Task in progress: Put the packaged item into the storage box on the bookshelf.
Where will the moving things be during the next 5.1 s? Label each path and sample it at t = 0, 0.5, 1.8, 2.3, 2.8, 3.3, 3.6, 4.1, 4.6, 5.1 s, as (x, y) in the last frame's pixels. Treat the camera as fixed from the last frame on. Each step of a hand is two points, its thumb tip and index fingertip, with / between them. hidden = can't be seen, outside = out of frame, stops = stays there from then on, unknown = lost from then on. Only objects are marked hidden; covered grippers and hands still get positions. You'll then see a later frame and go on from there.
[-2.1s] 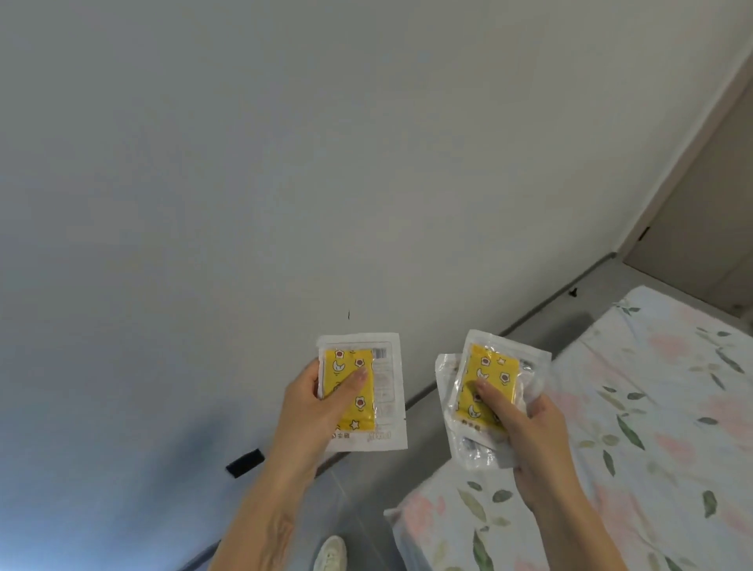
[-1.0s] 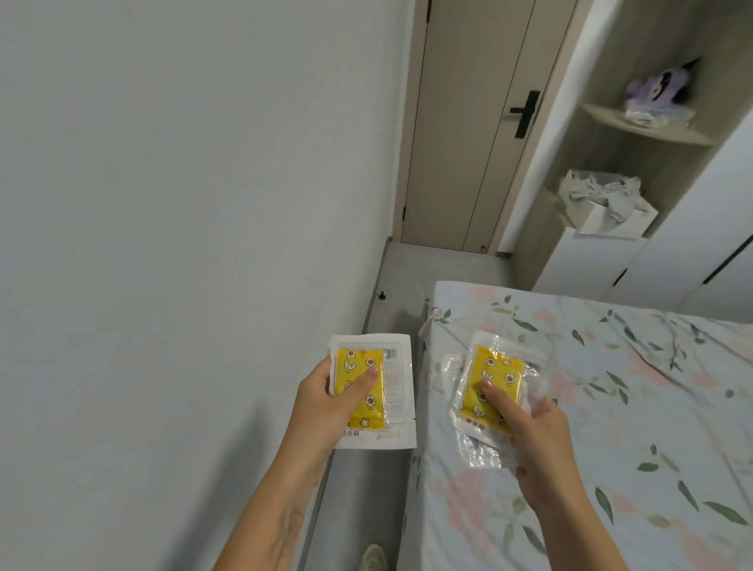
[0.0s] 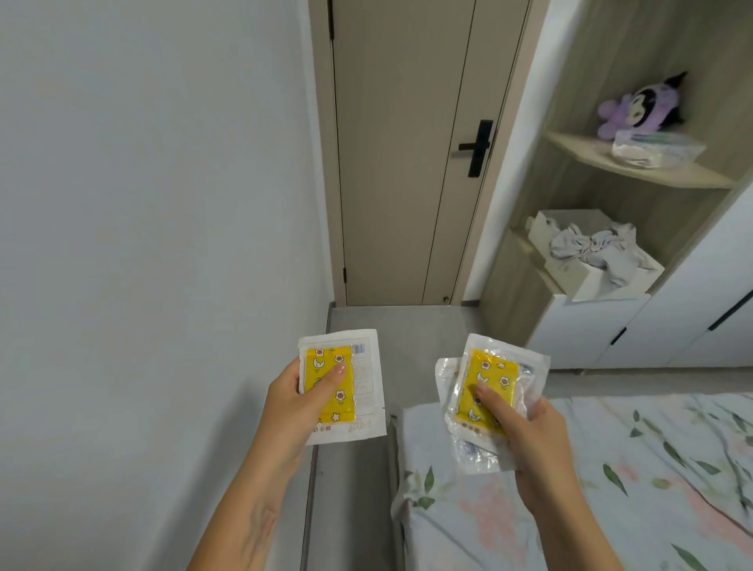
yellow and white packet: (342, 386) (376, 262) (479, 143) (549, 139) (616, 124) hidden hidden hidden hidden hidden
bunch of yellow and white packets: (491, 398) (479, 277) (516, 155) (585, 155) (653, 128) (649, 117) (650, 117) (652, 108) (662, 111) (664, 125)
left hand: (339, 364)/(338, 356) (376, 247)/(376, 245) (484, 137)/(484, 139) (556, 134)/(558, 135) (618, 120)/(627, 116) (657, 98)/(657, 122) (652, 114)/(662, 120) (651, 111)/(657, 113) (657, 97)/(662, 106) (655, 127)/(643, 117)
right hand: (478, 389)/(481, 383) (470, 271)/(474, 272) (516, 155)/(520, 156) (584, 154)/(590, 159) (661, 131)/(651, 134) (654, 118)/(662, 121) (665, 106)/(687, 124) (665, 107)/(665, 116) (672, 125)/(672, 125) (682, 136)/(678, 133)

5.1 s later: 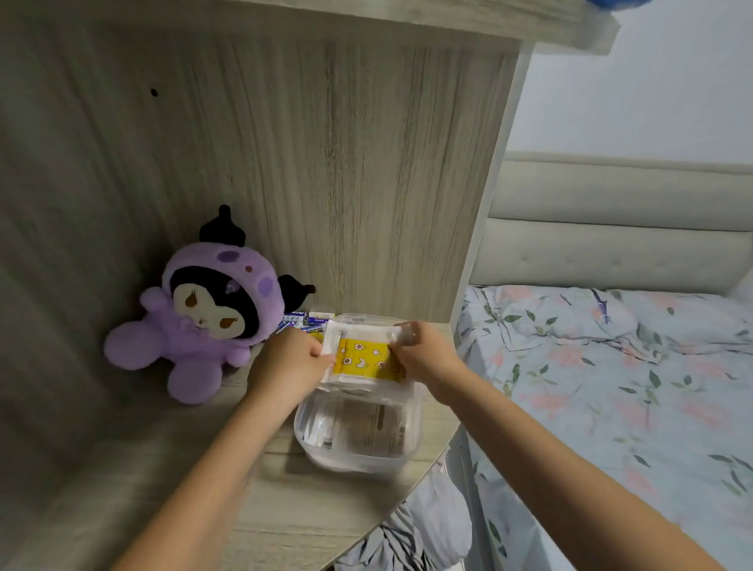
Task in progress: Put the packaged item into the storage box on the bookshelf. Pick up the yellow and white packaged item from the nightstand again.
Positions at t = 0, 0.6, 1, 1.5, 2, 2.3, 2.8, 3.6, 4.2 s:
bunch of yellow and white packets: (367, 359) (378, 373) (378, 380) (373, 383) (373, 383) hidden hidden hidden hidden
left hand: (328, 355)/(305, 367) (334, 350)/(342, 347) (340, 364)/(344, 353) (340, 352)/(346, 343) (523, 432)/(521, 429) outside unknown
right hand: (397, 348)/(390, 350) (392, 352)/(384, 343) (389, 367)/(386, 366) (421, 340)/(390, 321) (640, 537)/(620, 505) outside unknown

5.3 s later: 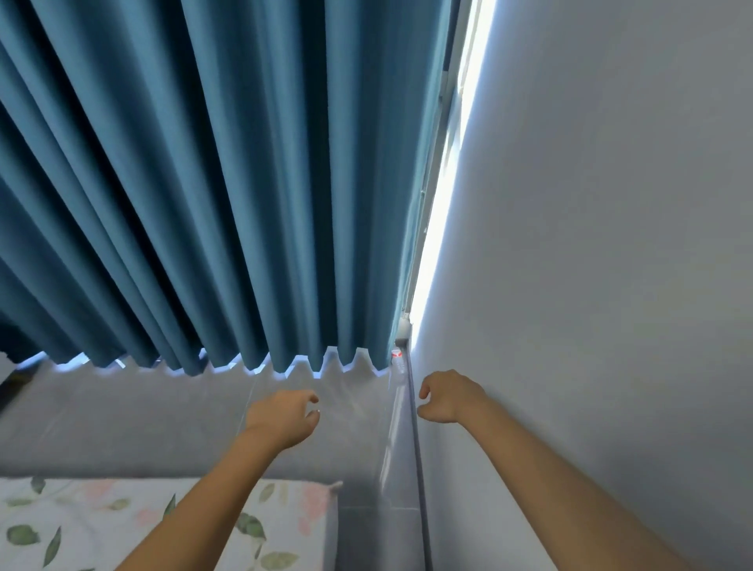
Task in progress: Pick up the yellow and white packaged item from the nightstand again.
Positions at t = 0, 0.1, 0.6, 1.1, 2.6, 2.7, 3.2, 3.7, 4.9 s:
left hand: (317, 406)/(318, 393) (307, 368)/(308, 361) (281, 290)/(284, 294) (220, 266)/(223, 272) outside outside outside outside outside
right hand: (426, 408)/(425, 400) (408, 370)/(408, 368) (358, 276)/(358, 282) (275, 238)/(275, 242) outside outside outside outside outside

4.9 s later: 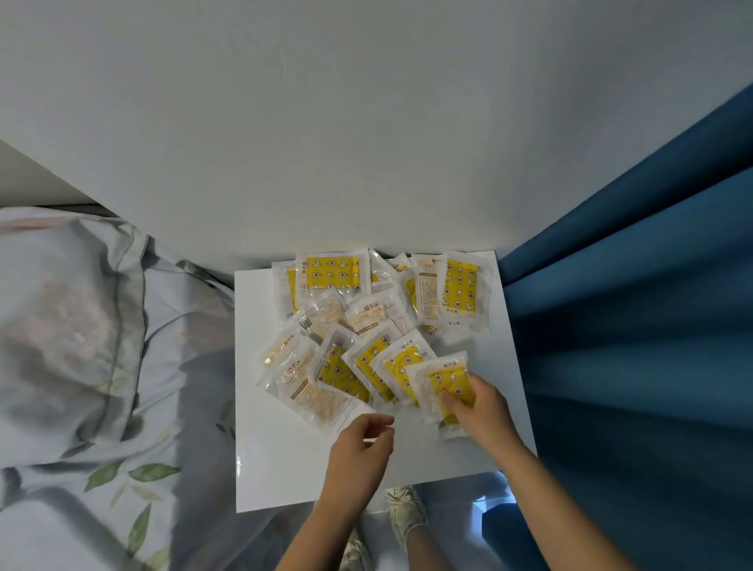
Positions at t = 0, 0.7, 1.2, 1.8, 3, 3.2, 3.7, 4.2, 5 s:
fanned pair of yellow and white packets: (447, 389) (405, 421) (318, 445) (290, 464) (272, 478) (265, 482) outside hidden hidden
stack of yellow and white packets: (373, 359) (373, 359) (381, 363) (340, 378) (392, 387) (410, 392) (367, 531) hidden hidden
left hand: (386, 429)/(396, 419) (400, 412)/(405, 406) (319, 442)/(321, 428) (289, 463)/(291, 444) (271, 476)/(277, 459) (264, 481)/(271, 460) outside/(104, 542) unknown
right hand: (439, 390)/(443, 383) (434, 381)/(404, 395) (378, 375)/(410, 358) (336, 393)/(352, 365) (369, 400)/(386, 377) (392, 392)/(392, 374) outside/(324, 494) unknown

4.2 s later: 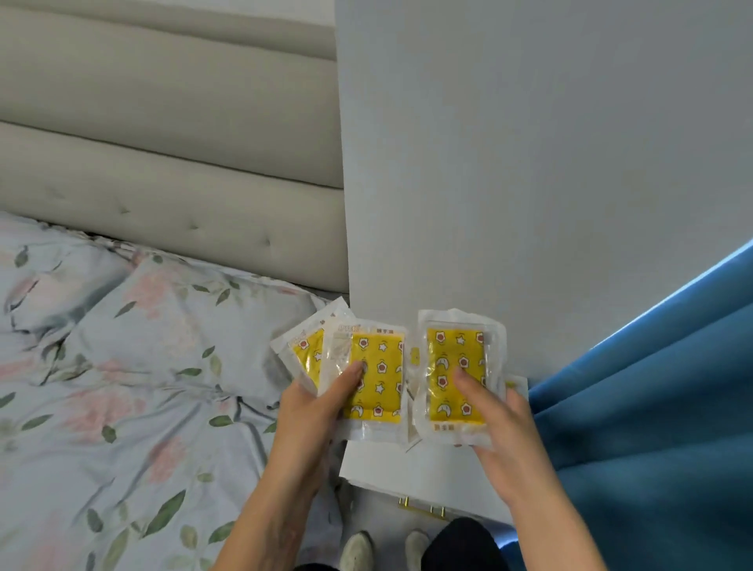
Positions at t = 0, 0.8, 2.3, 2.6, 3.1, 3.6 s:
fanned pair of yellow and white packets: (361, 377) outside hidden hidden hidden hidden
stack of yellow and white packets: (459, 376) (374, 479) hidden hidden hidden hidden
left hand: (360, 369)/(362, 355) outside unknown
right hand: (444, 378)/(445, 354) (380, 506)/(352, 460) unknown

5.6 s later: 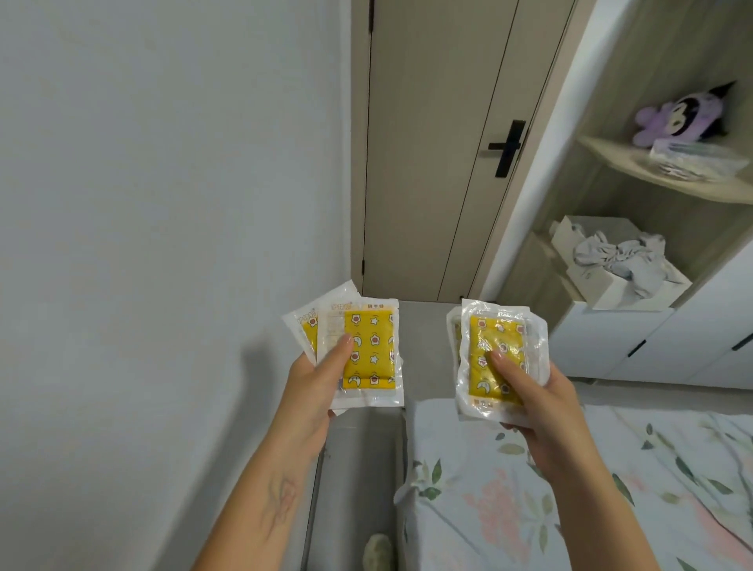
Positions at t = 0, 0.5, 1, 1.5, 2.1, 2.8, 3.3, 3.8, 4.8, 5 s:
fanned pair of yellow and white packets: (356, 350) (402, 229) (426, 172) (471, 149) (582, 147) (667, 125) hidden hidden hidden hidden
stack of yellow and white packets: (499, 360) (495, 227) (485, 179) (516, 153) (628, 152) (694, 126) (696, 126) (716, 119) (732, 141) (723, 154)
left hand: (350, 334)/(350, 325) (400, 217)/(400, 216) (425, 163)/(426, 164) (473, 141)/(476, 146) (584, 141)/(587, 145) (674, 119)/(678, 124) (698, 119)/(708, 128) (707, 118)/(709, 114) (720, 138)/(715, 132) (716, 146)/(711, 144)
right hand: (494, 353)/(492, 350) (489, 224)/(490, 225) (482, 176)/(481, 177) (515, 150)/(515, 151) (627, 149)/(624, 153) (698, 122)/(696, 125) (703, 116)/(716, 119) (719, 119)/(725, 126) (742, 142)/(752, 147) (733, 155)/(746, 160)

